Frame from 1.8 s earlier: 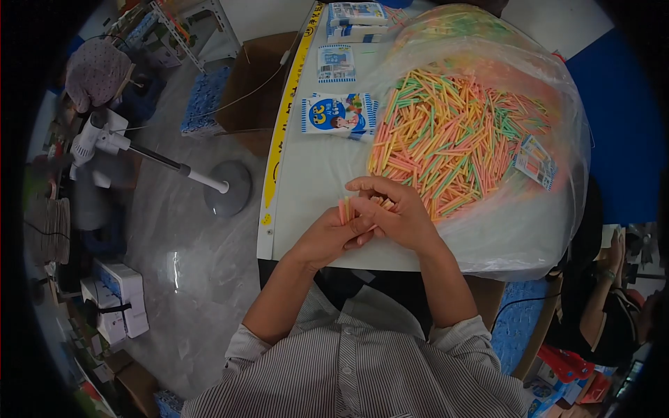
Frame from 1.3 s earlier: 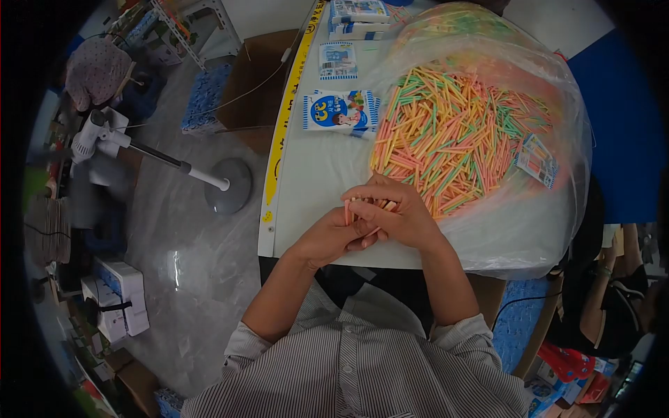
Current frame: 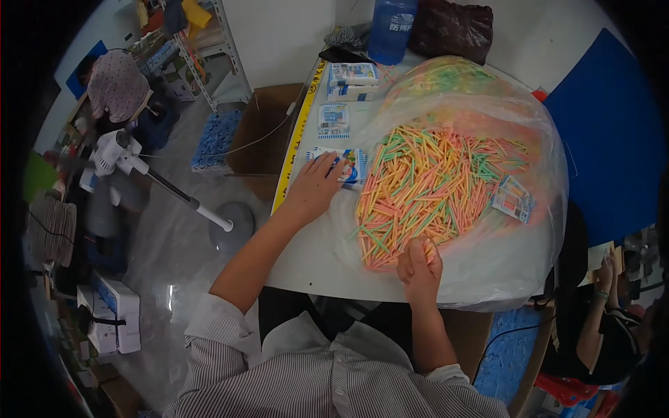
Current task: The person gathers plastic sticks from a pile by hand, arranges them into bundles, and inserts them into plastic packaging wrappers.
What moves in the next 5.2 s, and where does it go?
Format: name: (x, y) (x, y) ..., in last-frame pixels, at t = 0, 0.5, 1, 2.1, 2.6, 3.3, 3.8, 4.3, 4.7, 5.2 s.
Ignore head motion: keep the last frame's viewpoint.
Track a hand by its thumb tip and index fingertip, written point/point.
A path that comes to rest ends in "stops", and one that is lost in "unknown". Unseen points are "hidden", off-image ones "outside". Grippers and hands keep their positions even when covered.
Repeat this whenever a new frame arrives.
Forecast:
bundle of colored plastic sticks: (429, 252) (426, 259) (414, 245) (357, 281) (385, 239) (353, 249) (333, 250) hidden hidden hidden
blue and white plastic wrapper: (341, 165) (338, 168) (353, 244) (349, 219) (334, 234) (347, 244) (342, 238) (345, 258) (497, 201) (513, 195)
left hand: (337, 179)/(339, 163) (332, 182)/(329, 179) (348, 236)/(342, 223) (331, 252)/(316, 239) (327, 247)/(321, 241) (328, 246)/(322, 243) (321, 239)/(316, 242) (350, 280)/(346, 247) (339, 253)/(336, 238) (338, 250)/(337, 240)
right hand: (417, 243)/(413, 253) (411, 254)/(408, 256) (387, 238)/(387, 231) (344, 263)/(345, 256) (365, 237)/(363, 235) (349, 228)/(332, 233) (338, 247)/(346, 213) (374, 262)/(371, 245) (522, 210)/(520, 207) (499, 209)/(503, 207)

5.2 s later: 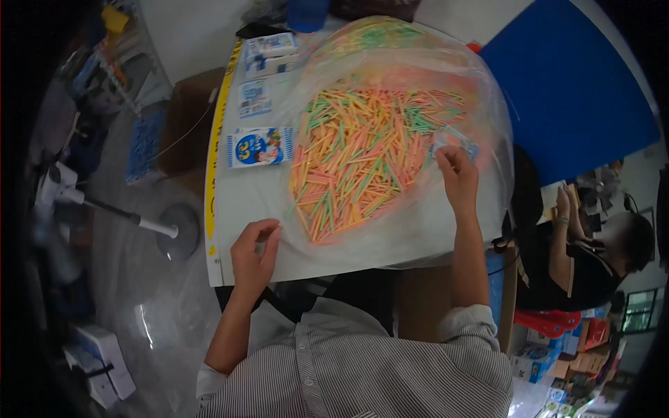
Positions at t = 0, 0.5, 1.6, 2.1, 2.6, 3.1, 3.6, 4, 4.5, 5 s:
bundle of colored plastic sticks: hidden hidden (355, 146) (357, 148) (354, 140) (359, 132) (366, 132) (368, 161) (352, 141) (336, 210)
left hand: (277, 232)/(275, 221) (311, 162)/(298, 161) (356, 148)/(356, 152) (365, 135)/(373, 135) (362, 123)/(362, 126) (371, 123)/(373, 118) (371, 126)/(376, 123) (381, 157)/(385, 158) (360, 134)/(366, 134) (344, 214)/(355, 225)
right hand: (441, 159)/(444, 157) (369, 194)/(373, 182) (365, 158)/(368, 145) (372, 151)/(374, 138) (400, 146)/(403, 133) (377, 160)/(373, 145) (399, 148)/(384, 134) (393, 143)/(381, 136) (399, 152)/(369, 137) (367, 177)/(329, 175)

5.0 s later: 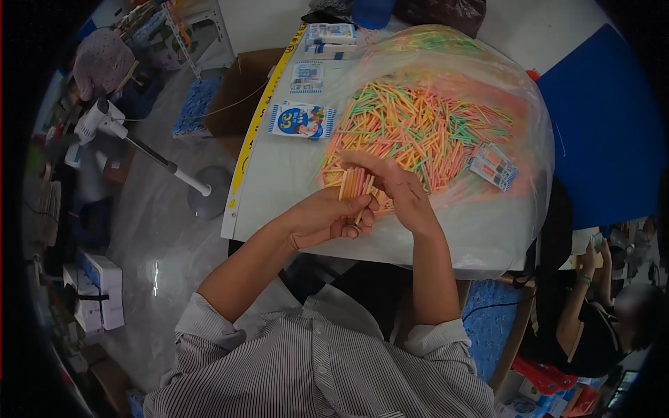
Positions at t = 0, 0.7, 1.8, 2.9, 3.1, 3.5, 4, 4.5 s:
bundle of colored plastic sticks: (355, 188) (266, 188) (271, 189) (276, 191) (276, 190) (277, 190) (285, 188) (279, 191)
left hand: (362, 193)/(372, 208) (279, 188)/(291, 198) (279, 189)/(284, 206) (279, 190)/(284, 209) (279, 190)/(283, 208) (278, 190)/(284, 210) (282, 196)/(288, 211) (289, 193)/(293, 208)
right hand: (390, 158)/(355, 152) (283, 174)/(284, 170) (280, 179)/(280, 176) (279, 182)/(274, 176) (277, 183)/(273, 173) (274, 184)/(269, 178) (276, 184)/(277, 178) (357, 132)/(359, 128)

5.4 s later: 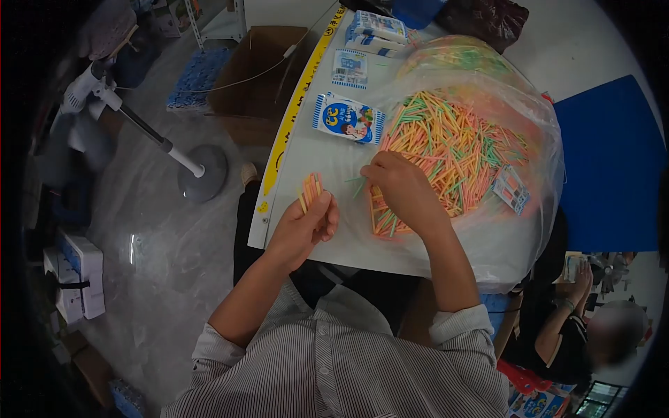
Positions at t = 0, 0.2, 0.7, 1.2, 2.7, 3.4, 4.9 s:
bundle of colored plastic sticks: (311, 195) (306, 195) (324, 198) (350, 223) (428, 200) (478, 209) (405, 220)
blue and white plastic wrapper: (348, 119) (348, 119) (348, 119) (348, 119) (375, 113) (415, 185) (363, 191)
blue and white plastic wrapper: hidden hidden hidden hidden hidden (345, 153) (351, 121)
left hand: (323, 192)/(334, 209) (317, 193)/(331, 206) (333, 194)/(352, 195) (366, 235)/(369, 242) (359, 115)/(353, 107) (351, 155)/(342, 142) (354, 207)/(356, 189)
right hand: (379, 181)/(372, 173) (383, 174)/(380, 166) (351, 209)/(351, 199) (369, 201)/(341, 197) (418, 187)/(420, 180) (458, 189)/(455, 189) (373, 218)/(377, 211)

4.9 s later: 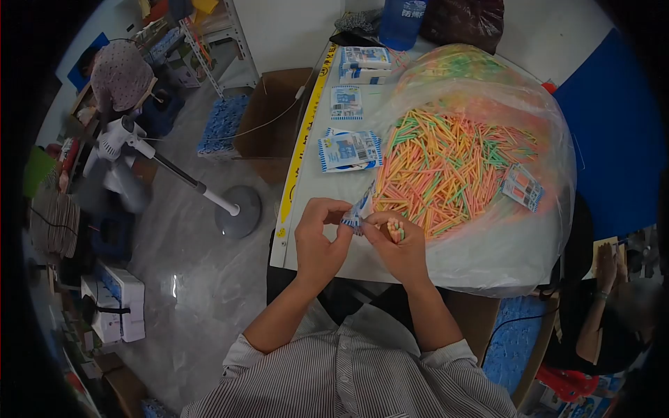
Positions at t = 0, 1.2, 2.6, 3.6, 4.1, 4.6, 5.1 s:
bundle of colored plastic sticks: (395, 229) (369, 222) hidden hidden hidden hidden hidden
blue and white plastic wrapper: (360, 209) (356, 216) (387, 227) (532, 218) (536, 209) (535, 214) (535, 214)
left hand: (347, 222)/(345, 206) (351, 230)/(345, 223) (374, 240)/(372, 219) (353, 237)/(354, 232) (353, 237)/(354, 233) (357, 230)/(358, 224) (377, 219)/(380, 206)
right hand: (366, 230)/(369, 224) (370, 243)/(387, 222) (420, 225)/(417, 205) (535, 194)/(536, 187) (530, 225)/(534, 204) (480, 214)/(481, 201) (427, 211)/(431, 202)

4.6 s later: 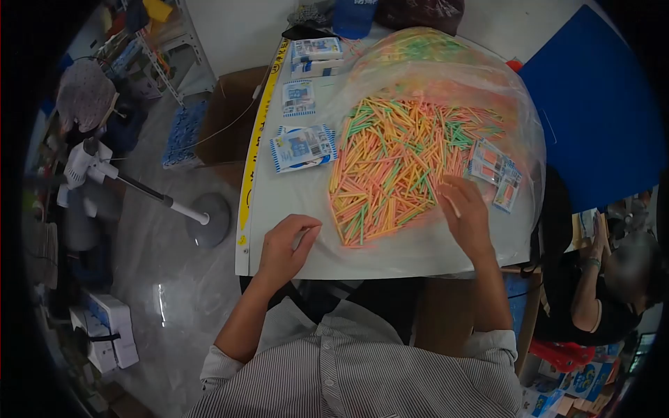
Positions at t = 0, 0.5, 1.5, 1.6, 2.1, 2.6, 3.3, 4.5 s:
bundle of mostly pink plastic sticks: hidden hidden (368, 163) (373, 174) (353, 158) (311, 190) (333, 202) (294, 228)
left hand: (315, 230)/(315, 224) (334, 217)/(336, 203) (381, 150)/(384, 155) (385, 165)/(392, 168) (352, 140)/(368, 142) (311, 174)/(321, 171) (334, 184)/(351, 178) (291, 215)/(304, 213)
right hand: (445, 200)/(445, 185) (387, 202)/(391, 193) (415, 220)/(416, 210) (418, 198)/(418, 184) (405, 172)/(383, 156) (392, 211)/(392, 204) (366, 210)/(368, 187) (326, 235)/(323, 221)

